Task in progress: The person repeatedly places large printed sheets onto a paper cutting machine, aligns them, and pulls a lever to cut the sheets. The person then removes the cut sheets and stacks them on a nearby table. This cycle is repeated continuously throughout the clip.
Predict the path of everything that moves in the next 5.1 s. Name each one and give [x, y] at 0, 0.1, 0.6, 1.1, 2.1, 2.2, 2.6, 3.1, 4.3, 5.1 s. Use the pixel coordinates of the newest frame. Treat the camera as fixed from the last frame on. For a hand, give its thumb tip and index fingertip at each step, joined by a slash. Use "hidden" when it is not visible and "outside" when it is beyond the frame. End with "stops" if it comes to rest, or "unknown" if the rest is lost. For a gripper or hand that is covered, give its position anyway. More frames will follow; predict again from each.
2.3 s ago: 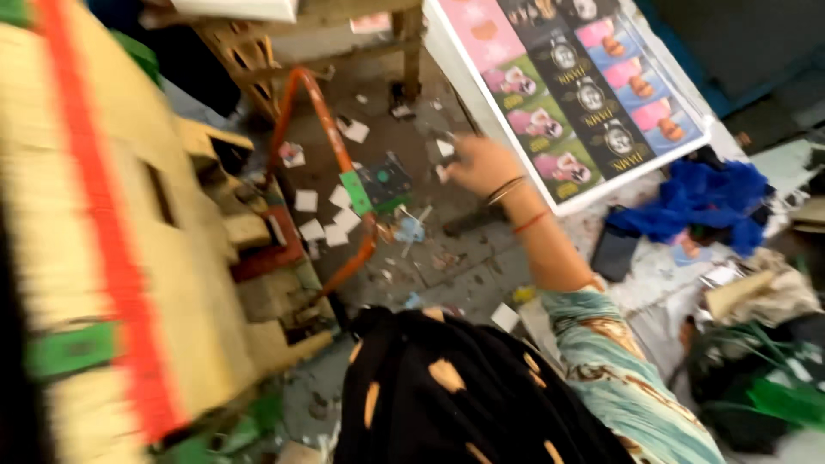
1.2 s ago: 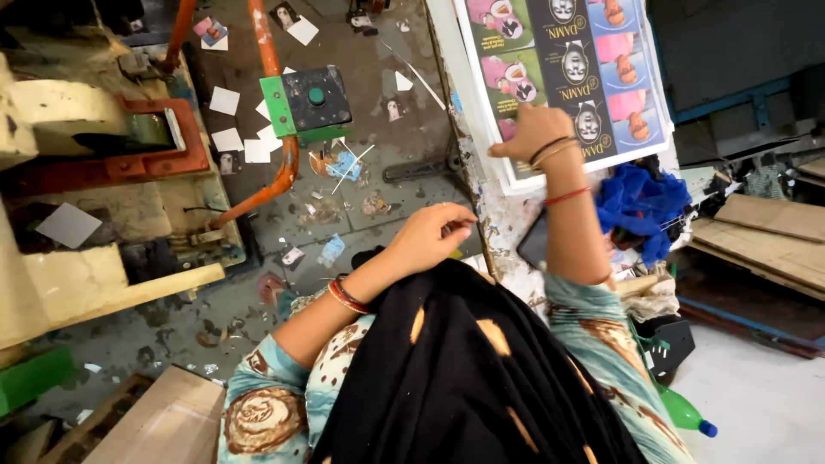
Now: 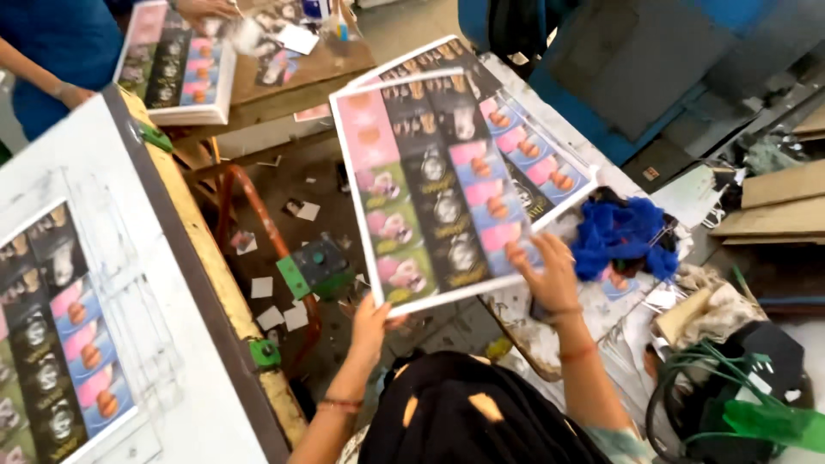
large printed picture sheet: [432, 187] [427, 198] [331, 166] [15, 342] outside outside outside outside [89, 310] [88, 312]
left hand: [391, 298]/[395, 287] [372, 309]/[376, 299] [267, 347]/[254, 327] outside outside outside outside outside [56, 457]/[43, 461] unknown
right hand: [510, 260]/[524, 237] [517, 276]/[535, 255] [412, 288]/[416, 281] [197, 388]/[192, 361] [128, 460]/[98, 441] [126, 460]/[94, 442] [124, 459]/[95, 438] [151, 369]/[150, 337] [190, 351]/[194, 336] [322, 262]/[331, 245]

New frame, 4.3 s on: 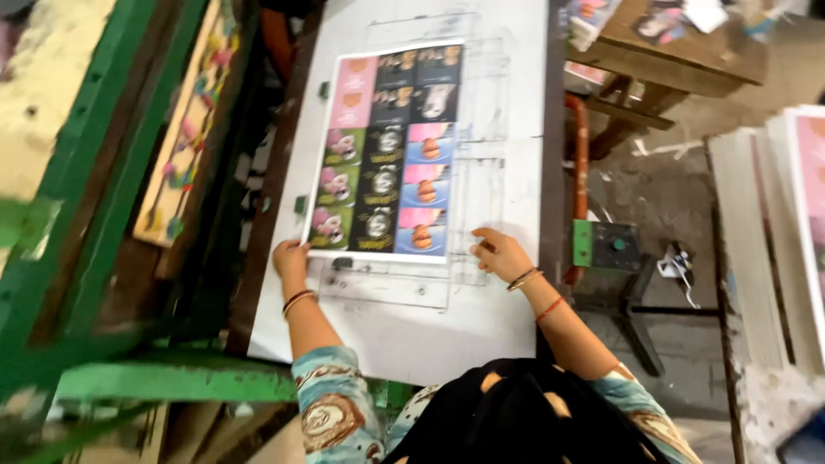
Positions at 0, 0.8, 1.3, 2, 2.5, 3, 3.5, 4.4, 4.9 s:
large printed picture sheet: [388, 152] outside stops
large printed picture sheet: [811, 206] [811, 206] [811, 206] [811, 206] outside outside outside outside outside
right hand: [471, 249]/[472, 236] [605, 246]/[622, 236] [589, 257]/[615, 238] [691, 297]/[694, 270] [769, 322]/outside [804, 329]/outside [804, 324]/outside [804, 313]/[807, 283] outside

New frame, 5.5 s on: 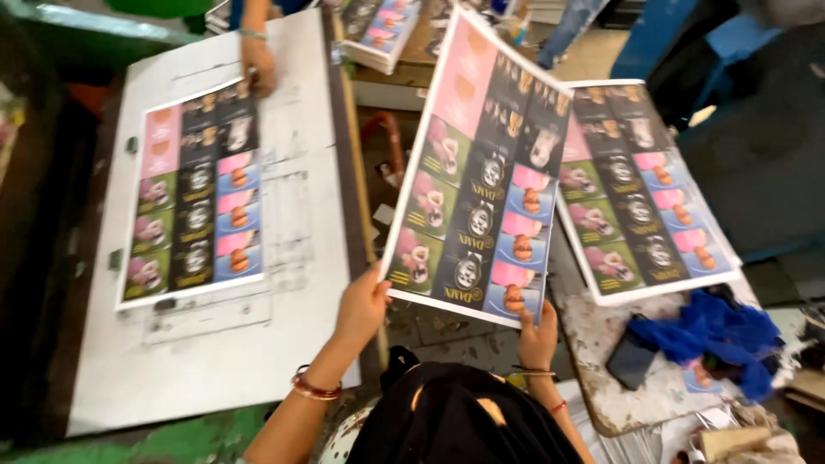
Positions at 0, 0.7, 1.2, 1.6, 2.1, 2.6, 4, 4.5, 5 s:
large printed picture sheet: [485, 187] [267, 135] [243, 185] [219, 178] [224, 172] stops
large printed picture sheet: [638, 191] [638, 191] [638, 191] [638, 191] [638, 191] [638, 191] [641, 189] [638, 213] [634, 204]
left hand: [387, 284]/[384, 262] [192, 269]/[186, 257] [179, 266]/[170, 267] [148, 277]/[139, 275] [144, 290]/[126, 284] [98, 351]/[76, 345] [464, 301]/[461, 285] [537, 317]/[539, 304] [610, 286]/[605, 281]
right hand: [526, 310]/[536, 301] [356, 248]/[360, 222] [328, 243]/[325, 225] [311, 247]/[309, 236] [442, 228]/[448, 218] [450, 251]/[468, 217] [568, 232]/[588, 216] [579, 263]/[601, 235] [588, 250]/[594, 230]

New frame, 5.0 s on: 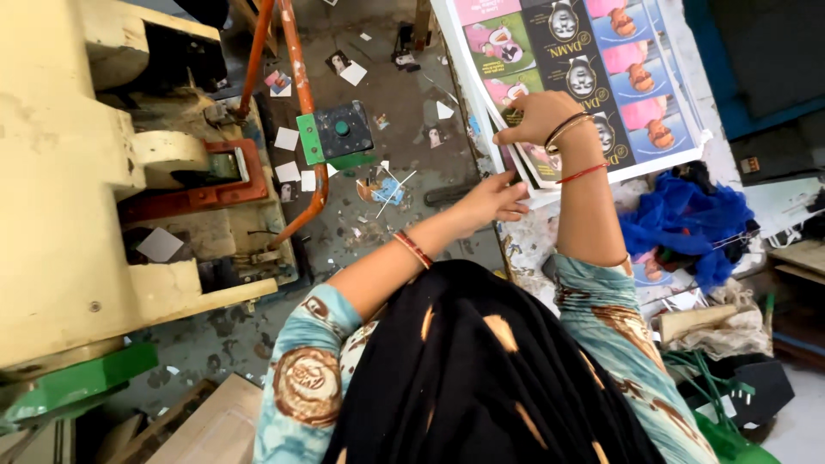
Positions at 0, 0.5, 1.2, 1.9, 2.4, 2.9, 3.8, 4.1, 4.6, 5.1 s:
large printed picture sheet: [577, 71] [573, 58] [517, 84] outside [49, 55] [89, 57] [67, 48] stops
left hand: [523, 187]/[526, 179] [524, 172]/[537, 167] [405, 193]/[416, 187] [123, 170]/[128, 156] [2, 177]/[12, 174] [37, 168]/[33, 170] [26, 190]/outside outside outside [259, 229]/[250, 210]
right hand: [498, 142]/[514, 114] [493, 139]/[511, 110] [575, 225]/[603, 215] [335, 166]/[332, 155] [183, 137]/[194, 104] [180, 161]/[186, 127] [347, 97]/[357, 84] [352, 122]/[377, 88] [342, 120]/[360, 94] [381, 125]/[388, 93]

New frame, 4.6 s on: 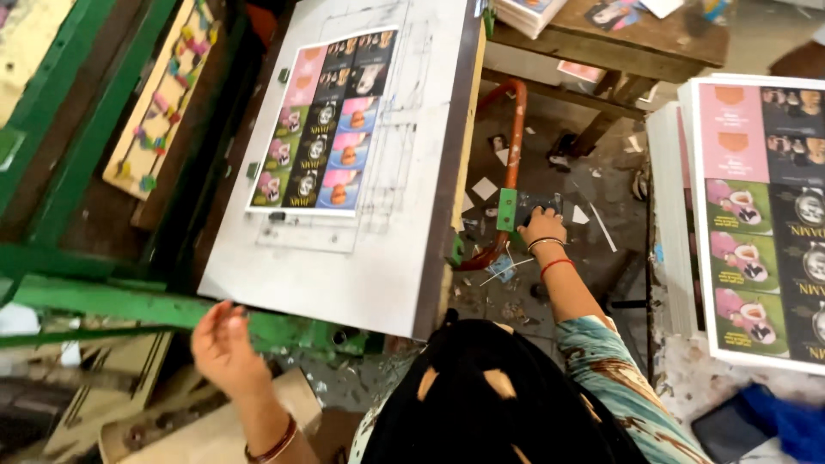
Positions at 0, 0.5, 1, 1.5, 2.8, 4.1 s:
large printed picture sheet: [767, 219] [767, 219] [817, 253] [807, 261] [738, 237] [354, 177]
left hand: [235, 318]/[218, 308] [483, 324]/[483, 306] [622, 356]/[626, 338] [653, 363]/[657, 347] [607, 301]/[616, 296] [278, 256]/[272, 251]
right hand: [517, 229]/[538, 211] [578, 250]/[584, 222] [703, 294]/[752, 261] [715, 298]/[739, 262] outside [446, 222]/[447, 205]

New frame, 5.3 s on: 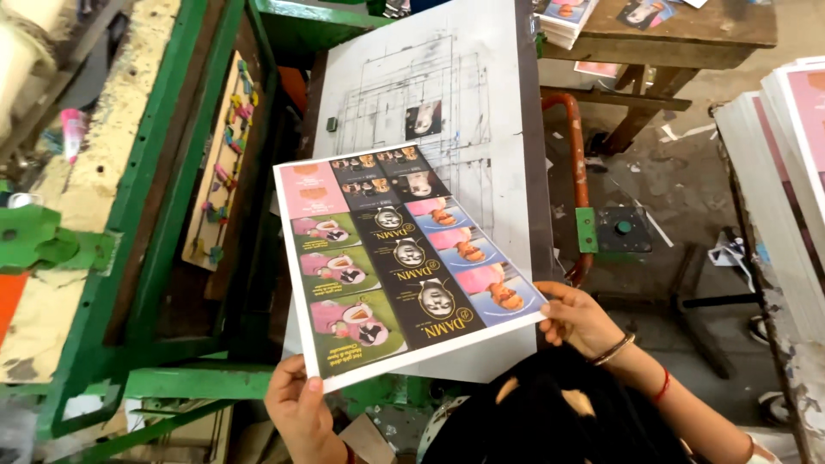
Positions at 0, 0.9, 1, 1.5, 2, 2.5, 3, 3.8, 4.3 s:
large printed picture sheet: [402, 255] [434, 203] [428, 206] [390, 184] [378, 184] [371, 180] [404, 215] [404, 215] hidden
left hand: [313, 379]/[308, 357] [344, 316]/[342, 308] [341, 317]/[338, 310] [341, 276]/[341, 270] [339, 263]/[332, 262] [332, 268]/[326, 268] [309, 325]/[299, 322] [460, 447]/[453, 437] [775, 398]/[778, 385]
right hand: [545, 306]/[531, 290] [526, 267]/[520, 248] [519, 265]/[510, 250] [483, 261]/[481, 241] [478, 267]/[477, 252] [528, 261]/[521, 252] [608, 259]/[637, 230] [686, 294]/[691, 254] outside

